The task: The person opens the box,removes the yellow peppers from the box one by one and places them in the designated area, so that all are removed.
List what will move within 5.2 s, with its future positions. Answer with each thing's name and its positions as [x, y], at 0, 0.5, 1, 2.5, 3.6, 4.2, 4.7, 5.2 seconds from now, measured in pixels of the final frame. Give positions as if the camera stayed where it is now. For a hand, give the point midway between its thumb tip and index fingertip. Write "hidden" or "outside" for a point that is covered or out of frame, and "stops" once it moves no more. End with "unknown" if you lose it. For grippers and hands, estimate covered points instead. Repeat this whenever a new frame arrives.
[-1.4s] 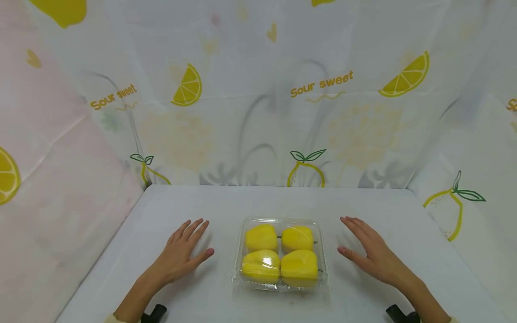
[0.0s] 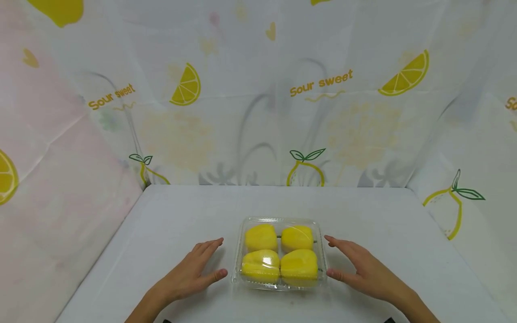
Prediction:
left hand: [220, 256] [225, 262] [230, 269] stops
right hand: [322, 254] [320, 261] [318, 268] stops

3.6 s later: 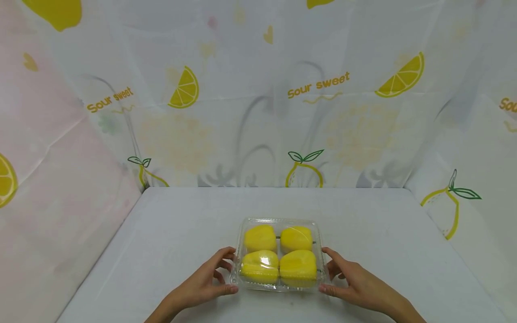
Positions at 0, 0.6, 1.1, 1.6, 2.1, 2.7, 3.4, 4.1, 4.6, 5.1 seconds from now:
right hand: [316, 268] [316, 269] [316, 269] [316, 269] [317, 268] [321, 281] [322, 294] [324, 288] [323, 286] [334, 265]

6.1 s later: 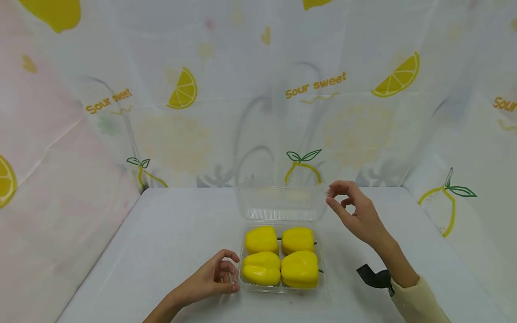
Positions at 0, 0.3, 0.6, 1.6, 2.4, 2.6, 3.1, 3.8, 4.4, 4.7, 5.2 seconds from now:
right hand: [326, 197] [321, 195] [319, 197] [310, 205] [307, 213] [307, 214] [309, 216] [311, 223] [305, 235] [305, 241] [303, 252]

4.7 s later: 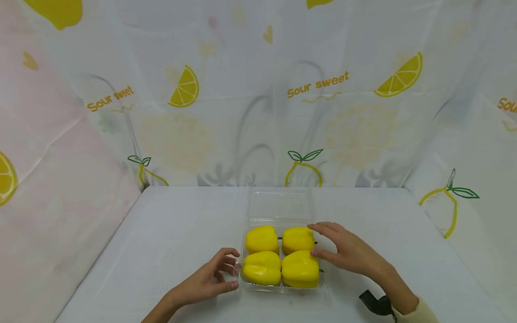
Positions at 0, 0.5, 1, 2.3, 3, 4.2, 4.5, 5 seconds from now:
yellow bell pepper: [301, 269] [301, 269] [301, 269] [300, 269] [302, 268] [316, 251] [325, 246] [338, 238]
right hand: [306, 241] [304, 251] [302, 263] [298, 268] [300, 267] [318, 250] [325, 244] [338, 237]

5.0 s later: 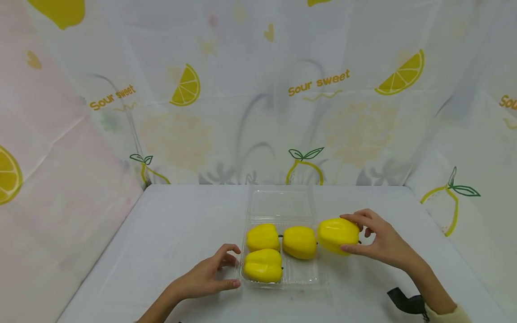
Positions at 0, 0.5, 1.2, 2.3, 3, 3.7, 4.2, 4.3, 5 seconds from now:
yellow bell pepper: [338, 236] [347, 234] [349, 237] [346, 239] stops
right hand: [339, 234] [347, 232] [349, 236] [346, 233] [346, 234] [340, 229] [326, 235] [322, 237] [300, 251]

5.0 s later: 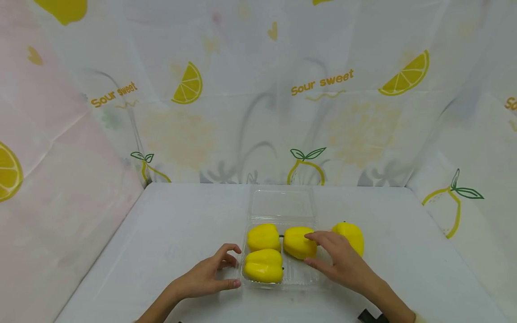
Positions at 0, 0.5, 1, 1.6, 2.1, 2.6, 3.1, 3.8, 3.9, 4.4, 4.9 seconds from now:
right hand: [301, 251] [290, 258] [281, 262] [273, 266] [266, 266] [265, 267] [265, 267] [265, 266] [265, 266] [266, 265] [270, 262]

